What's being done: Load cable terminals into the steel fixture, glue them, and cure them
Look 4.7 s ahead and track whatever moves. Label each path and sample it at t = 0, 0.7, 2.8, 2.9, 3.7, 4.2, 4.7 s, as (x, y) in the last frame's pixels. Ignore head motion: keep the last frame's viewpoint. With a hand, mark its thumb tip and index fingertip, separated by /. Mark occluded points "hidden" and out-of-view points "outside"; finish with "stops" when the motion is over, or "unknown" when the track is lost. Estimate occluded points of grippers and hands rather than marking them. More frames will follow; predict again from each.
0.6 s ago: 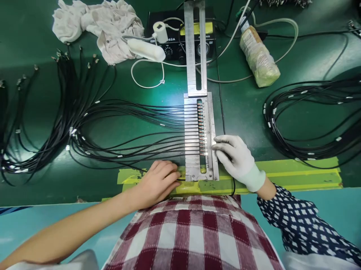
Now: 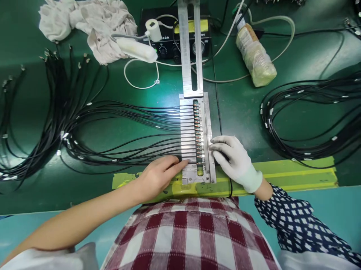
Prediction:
black cable with metal terminal: (138, 173) (144, 166) hidden hidden hidden hidden hidden
black cable with metal terminal: hidden hidden outside outside (144, 162) (143, 159) (117, 231)
left hand: (174, 169)/(190, 162) (178, 165)/(190, 161) outside outside (70, 139)/(68, 139) (105, 98)/(101, 97) (159, 134)/(156, 135)
right hand: (215, 151)/(208, 149) (215, 151)/(210, 148) (215, 130)/(215, 123) (215, 131)/(215, 123) unknown

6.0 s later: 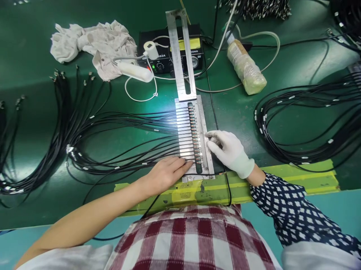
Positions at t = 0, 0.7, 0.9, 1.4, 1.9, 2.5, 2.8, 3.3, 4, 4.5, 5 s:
plastic-wrapped cardboard sleeve: (246, 67) (246, 67) (246, 67) (246, 67) (246, 67) (246, 67) (246, 67) (242, 59) (219, 154) (221, 111) (227, 65)
glue dispenser syringe with green cap: (230, 36) (230, 36) (230, 36) (230, 36) (230, 36) (230, 36) (230, 36) (232, 38) (298, 93) outside (311, 103)
black cable with metal terminal: (144, 215) (137, 223) (104, 231) (97, 225) (98, 223) (117, 223) (150, 189) stops
left hand: (183, 170)/(191, 164) (189, 175)/(191, 177) (168, 173)/(180, 169) (171, 174)/(189, 167) (174, 174)/(190, 168) (174, 174)/(186, 167) (190, 177)/(201, 168) (192, 176)/(203, 169) (202, 191)/(205, 154) (217, 136)/(212, 116) (233, 86)/(223, 74)
right hand: (209, 141)/(206, 138) (209, 142)/(206, 138) (208, 141)/(206, 138) (209, 142)/(206, 138) (209, 141)/(205, 138) (208, 141)/(205, 138) (210, 140)/(207, 137) (241, 49)/(248, 47) (338, 90)/(278, 91) outside/(354, 88) (319, 97)/(286, 104)

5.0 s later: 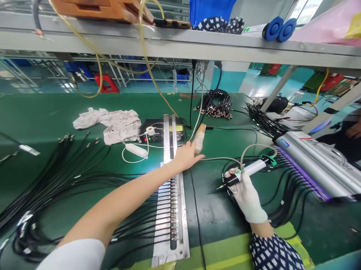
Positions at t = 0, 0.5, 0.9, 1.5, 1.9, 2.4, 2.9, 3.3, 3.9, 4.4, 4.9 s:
glue dispenser syringe with green cap: (248, 171) (205, 170) (197, 167) (192, 173) stops
left hand: (201, 156)/(195, 147) (161, 167)/(159, 166) (162, 169)/(161, 168) stops
right hand: (243, 170)/(232, 172) (186, 172)/(188, 168) (181, 166)/(183, 164) (179, 175)/(177, 172) (178, 175)/(177, 172) (178, 176)/(177, 172) (179, 175)/(178, 171) (177, 175)/(177, 172) stops

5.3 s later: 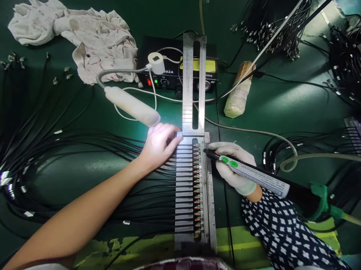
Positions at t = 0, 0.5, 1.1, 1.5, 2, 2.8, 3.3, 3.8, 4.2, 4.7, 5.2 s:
glue dispenser syringe with green cap: (265, 181) (264, 187) (265, 187) (265, 186) (267, 190) (265, 195) (266, 197) (279, 212) (267, 204) (268, 206) (269, 206)
right hand: (214, 159)/(216, 156) (215, 164)/(215, 161) (213, 166)/(215, 162) (213, 165)/(214, 161) (216, 166)/(217, 162) (213, 170)/(214, 168) (214, 172)/(214, 169) (218, 178)/(219, 172) (214, 177)/(214, 173) (214, 180)/(214, 175) (216, 179)/(216, 173)

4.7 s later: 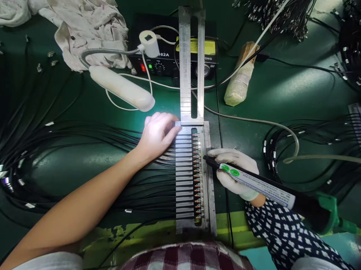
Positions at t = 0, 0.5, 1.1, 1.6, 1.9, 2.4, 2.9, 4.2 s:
glue dispenser syringe with green cap: (270, 191) (271, 191) (269, 197) (273, 199) (270, 197) (275, 210) (273, 206) (272, 203)
right hand: (214, 169)/(215, 163) (216, 167)/(216, 162) (214, 172)/(215, 167) (216, 173)/(216, 169) (214, 172)/(215, 167) (216, 182)/(217, 174) (215, 179)/(216, 173) (218, 181)/(217, 174)

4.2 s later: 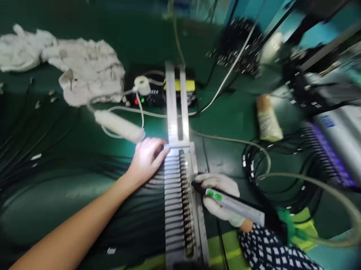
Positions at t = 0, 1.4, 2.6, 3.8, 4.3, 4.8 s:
glue dispenser syringe with green cap: (245, 209) (255, 220) (248, 222) (247, 230) stops
right hand: (202, 196)/(201, 190) (206, 201)/(206, 194) (201, 201)/(200, 197) (200, 206)/(200, 200) (201, 211)/(199, 202) (199, 210)/(200, 199)

